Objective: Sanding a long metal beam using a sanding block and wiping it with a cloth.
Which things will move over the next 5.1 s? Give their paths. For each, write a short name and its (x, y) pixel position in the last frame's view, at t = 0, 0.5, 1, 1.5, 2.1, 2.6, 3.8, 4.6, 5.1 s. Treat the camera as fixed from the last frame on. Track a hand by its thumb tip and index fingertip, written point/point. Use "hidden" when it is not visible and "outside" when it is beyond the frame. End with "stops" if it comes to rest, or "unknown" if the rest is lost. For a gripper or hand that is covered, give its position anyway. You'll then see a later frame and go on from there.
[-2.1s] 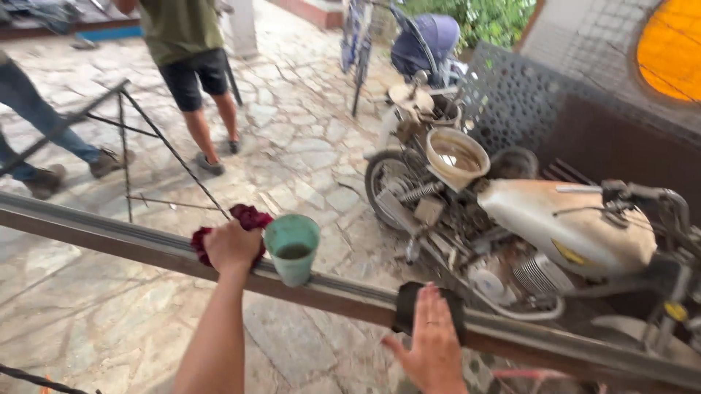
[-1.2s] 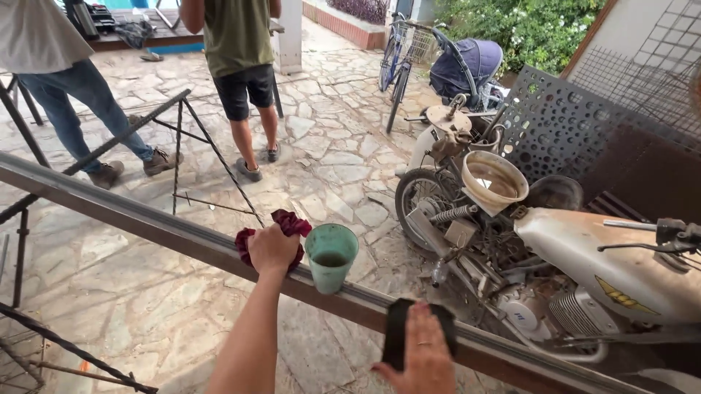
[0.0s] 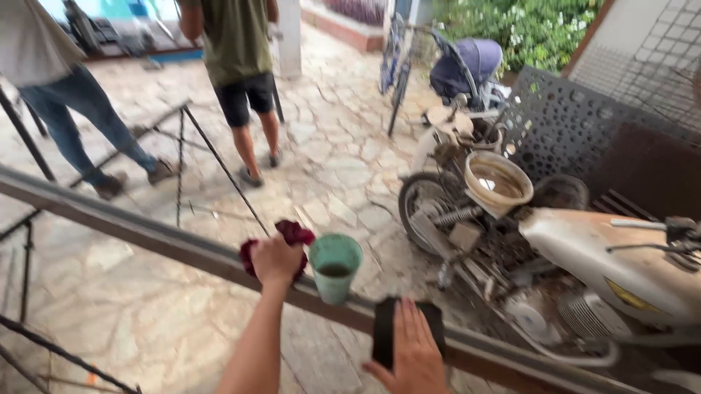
black sanding pad: (409, 332) (409, 313) (400, 332) (449, 331) (456, 347) (433, 333) (481, 348) (410, 330) (435, 341)
right hand: (362, 357)/(403, 299) (363, 322)/(404, 284) (354, 357)/(399, 302) (393, 344)/(439, 305) (409, 360)/(456, 319) (391, 355)/(434, 311) (425, 355)/(471, 317) (368, 348)/(413, 304) (384, 354)/(429, 310)

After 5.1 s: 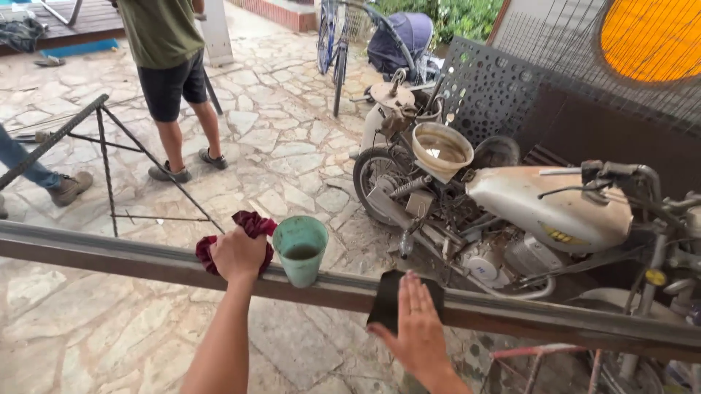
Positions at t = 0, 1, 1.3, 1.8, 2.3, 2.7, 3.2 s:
black sanding pad: (406, 302) (441, 300) (453, 303) (457, 291) (455, 317) (481, 310) (510, 300)
dark red cloth: (235, 242) (234, 241) (234, 240) (228, 242) (225, 243) stops
left hand: (259, 230)/(248, 249) (260, 233)/(245, 247) (258, 234)/(244, 247) (256, 234)/(235, 245) (244, 240)/(231, 249) stops
right hand: (361, 325)/(397, 275) (397, 316)/(435, 276) (413, 319)/(452, 280) (415, 312)/(459, 273) (416, 334)/(466, 290) (439, 322)/(485, 289) (454, 298)/(489, 281)

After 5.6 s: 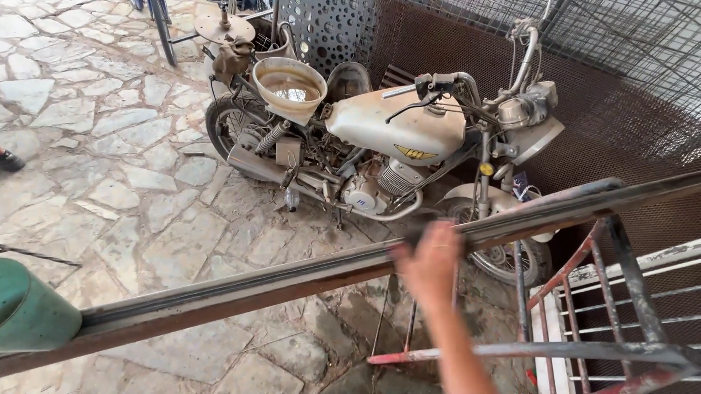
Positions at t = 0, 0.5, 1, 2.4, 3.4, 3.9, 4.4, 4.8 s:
black sanding pad: (429, 235) (470, 228) (462, 237) (350, 265) (396, 253) (306, 282) (333, 258) (369, 264)
right hand: (390, 246)/(434, 220) (446, 234)/(479, 213) (439, 242)/(462, 216) (321, 269)/(363, 245) (379, 257)/(376, 237) (282, 329)/(294, 258) (309, 274)/(331, 232) (352, 283)/(359, 239)

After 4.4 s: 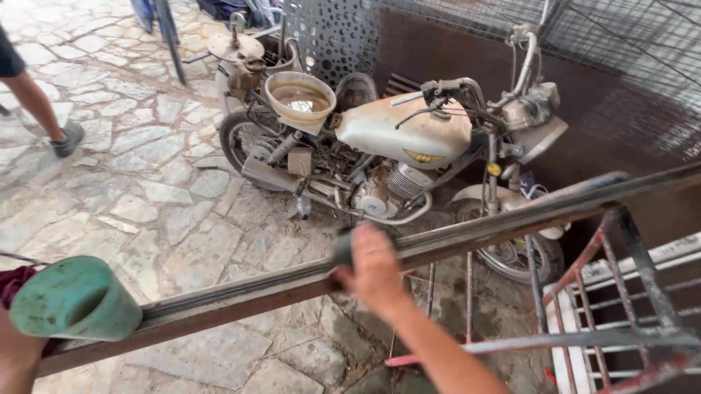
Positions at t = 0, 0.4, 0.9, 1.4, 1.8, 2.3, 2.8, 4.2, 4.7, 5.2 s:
black sanding pad: (361, 252) (392, 257) (339, 269) (327, 260) (329, 272) (334, 256) (350, 266) (467, 224) (381, 248) (370, 250)
dark red cloth: (16, 298) outside outside outside outside outside outside outside (47, 319) (147, 322)
left hand: (42, 287)/(43, 300) (28, 295)/(17, 312) (48, 275)/(23, 315) (45, 278)/(21, 318) (47, 276)/(20, 318) (46, 275)/(20, 318) (23, 295)/(18, 319) (35, 282)/(18, 319) unknown
right hand: (341, 267)/(359, 228) (377, 275)/(382, 235) (308, 263)/(329, 232) (295, 251)/(322, 250) (292, 261)/(314, 235) (300, 252)/(317, 223) (319, 255)/(334, 222) (436, 198)/(460, 205) (355, 255)/(374, 227) (339, 257)/(359, 229)

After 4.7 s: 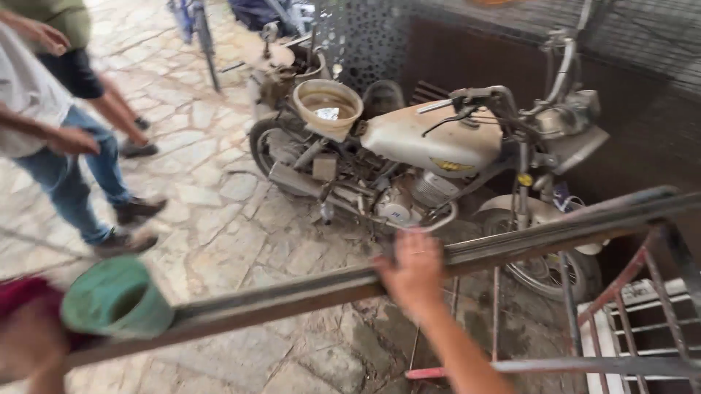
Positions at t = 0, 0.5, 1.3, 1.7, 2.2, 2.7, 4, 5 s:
black sanding pad: (410, 259) (398, 262) (493, 241) (439, 261) (448, 260) (537, 235) (478, 255) (441, 271)
dark red cloth: (100, 316) (189, 325) (281, 283) stops
right hand: (383, 265)/(403, 238) (367, 268)/(388, 240) (460, 232)/(476, 226) (413, 259)/(425, 229) (424, 252)/(429, 230) (506, 211)/(515, 213) (441, 242)/(455, 234) (400, 251)/(417, 235)

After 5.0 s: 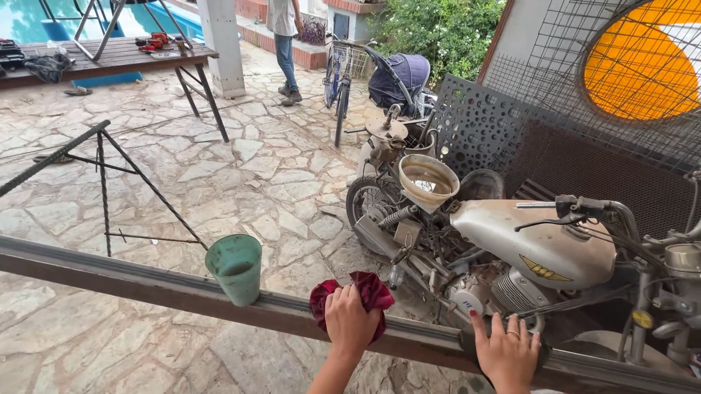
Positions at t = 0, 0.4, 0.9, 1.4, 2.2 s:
black sanding pad: (502, 350) (484, 335) (452, 336) (441, 334) (433, 334)
right hand: (463, 313)/(485, 308) (453, 306)/(478, 303) (420, 311)/(440, 302) (408, 315)/(426, 299) (406, 312)/(427, 298)

